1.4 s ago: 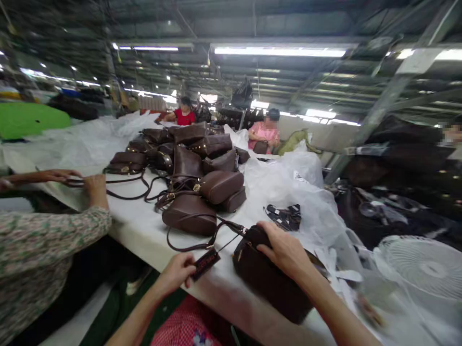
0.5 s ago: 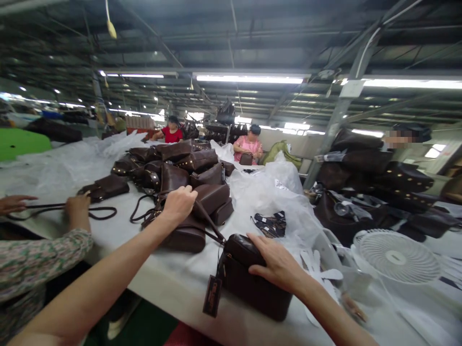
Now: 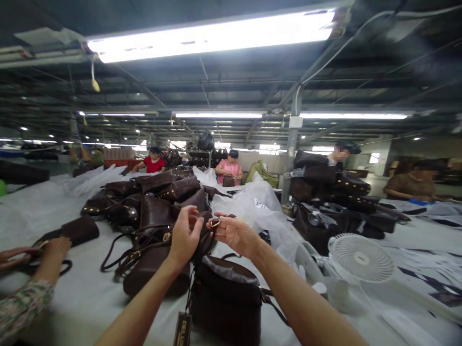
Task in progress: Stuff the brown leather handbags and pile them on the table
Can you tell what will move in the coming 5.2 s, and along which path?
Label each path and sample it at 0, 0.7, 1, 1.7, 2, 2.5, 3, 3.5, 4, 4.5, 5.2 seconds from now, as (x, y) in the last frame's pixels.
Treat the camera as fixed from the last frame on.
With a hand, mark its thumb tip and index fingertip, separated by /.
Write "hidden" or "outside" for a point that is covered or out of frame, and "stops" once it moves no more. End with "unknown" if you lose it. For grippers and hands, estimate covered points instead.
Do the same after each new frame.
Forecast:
brown leather handbag with strap and tag: (226, 303) (222, 299) (221, 297) (215, 289) (219, 288) (213, 292) (213, 293) (215, 284) (212, 293) (215, 291) (215, 295)
left hand: (201, 218)/(199, 209) (229, 246)/(231, 237) (223, 222)/(220, 226) (195, 221)/(192, 223) (201, 213)/(204, 220) (184, 209)/(186, 215) (213, 227)/(205, 226) (189, 213)/(192, 217) (203, 216)/(202, 223) (215, 239)/(216, 234) (203, 227)/(199, 232)
right hand: (217, 220)/(215, 215) (249, 183)/(249, 189) (274, 208)/(268, 219) (239, 239)/(238, 245) (234, 241)/(224, 239) (262, 237)/(263, 244) (228, 218)/(232, 219) (226, 243)/(215, 239) (213, 228)/(211, 217) (206, 215)/(204, 210) (237, 242)/(235, 247)

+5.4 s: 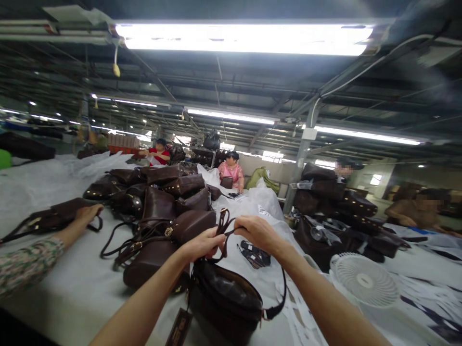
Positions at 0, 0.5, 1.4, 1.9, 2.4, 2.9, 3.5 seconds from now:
brown leather handbag with strap and tag: (226, 302) (221, 301) (223, 301) (232, 302) (236, 297) (243, 303) (243, 301)
left hand: (230, 239)/(226, 242) (219, 233)/(216, 242) (224, 246)/(222, 246) (231, 260)/(228, 256) (235, 245)/(230, 249) (238, 259)/(234, 257) (240, 250)/(228, 252)
right hand: (238, 230)/(236, 234) (237, 226)/(233, 229) (229, 240)/(231, 240) (226, 235)/(227, 237) (236, 225)/(233, 226) (249, 224)/(235, 215) (303, 303)/(308, 304)

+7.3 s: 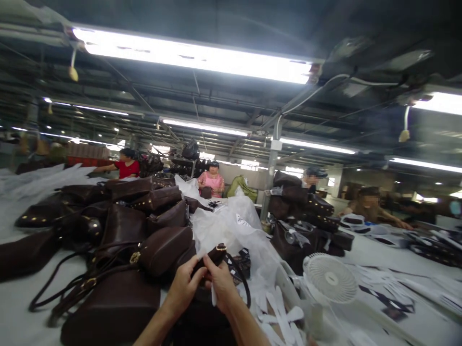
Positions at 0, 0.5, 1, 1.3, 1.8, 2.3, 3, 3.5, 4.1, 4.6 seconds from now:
brown leather handbag with strap and tag: (204, 319) (203, 306) (213, 322) (206, 341) outside outside outside outside stops
white paper tie strip: (214, 294) (209, 282) (205, 270) (205, 272) (208, 274) (209, 275) (210, 273) (210, 283) (211, 274) (212, 258)
right hand: (202, 254)/(203, 262) (202, 279)/(205, 269) (204, 273)/(197, 269) (208, 261)/(206, 268) (208, 270)/(210, 275) (209, 271)/(212, 278) (208, 268)/(208, 261) (211, 270)/(210, 280) (202, 249)/(201, 257) (202, 241)/(199, 243)

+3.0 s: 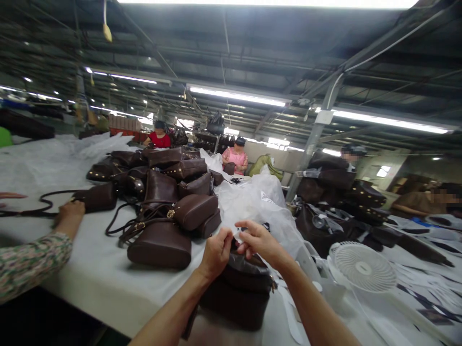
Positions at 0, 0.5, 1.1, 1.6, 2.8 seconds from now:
brown leather handbag with strap and tag: (237, 291) (236, 291) (237, 290) (240, 290) (252, 289)
white paper tie strip: (238, 236) (236, 244) (238, 237) (241, 225) (251, 240)
left hand: (230, 236)/(232, 241) (231, 237)/(232, 243) (240, 249)/(236, 247) (248, 232)/(245, 248) (240, 289)/(238, 293)
right hand: (236, 232)/(235, 227) (238, 234)/(236, 242) (230, 215)/(231, 222) (232, 208)/(229, 209) (254, 261)/(249, 259)

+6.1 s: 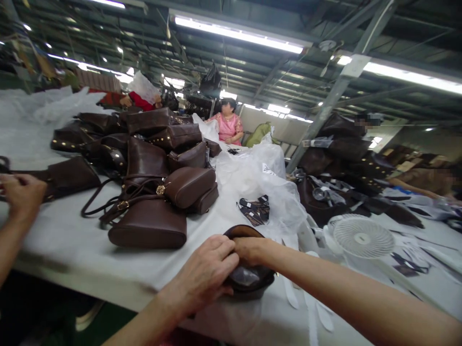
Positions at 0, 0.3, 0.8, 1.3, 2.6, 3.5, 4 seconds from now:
brown leather handbag with strap and tag: (245, 264) (245, 264) (252, 267) (244, 266) (254, 308) (236, 294) (246, 314)
left hand: (241, 289)/(238, 268) (240, 291)/(233, 270) (270, 252)/(282, 240) (222, 224)/(224, 225) (281, 315)/(290, 308) (281, 324)/(283, 336) (253, 283)/(257, 291)
right hand: (222, 261)/(223, 262) (253, 253)/(236, 252) (285, 251)/(278, 250) (274, 242)/(266, 236) (294, 317)/(289, 280) (252, 318)/(257, 286) (265, 315)/(259, 311)

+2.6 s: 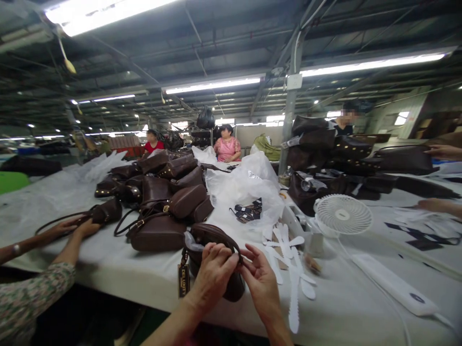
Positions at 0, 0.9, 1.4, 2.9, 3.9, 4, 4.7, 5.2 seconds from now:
brown leather handbag with strap and tag: (215, 261) (210, 261) (212, 268) (220, 254) (224, 256) (223, 254) (227, 254) (229, 254)
left hand: (233, 264)/(239, 260) (226, 264)/(230, 273) (211, 245)/(213, 248) (215, 259)/(218, 256) (227, 260)/(226, 250) (227, 259)/(226, 247) (227, 256)/(232, 246) (225, 253)/(231, 244)
right hand: (239, 262)/(246, 246) (227, 280)/(233, 261) (226, 269)/(228, 272) (224, 242)/(224, 236) (231, 246)/(230, 245) (231, 249)/(230, 247) (239, 238)/(238, 238) (235, 229)/(230, 235)

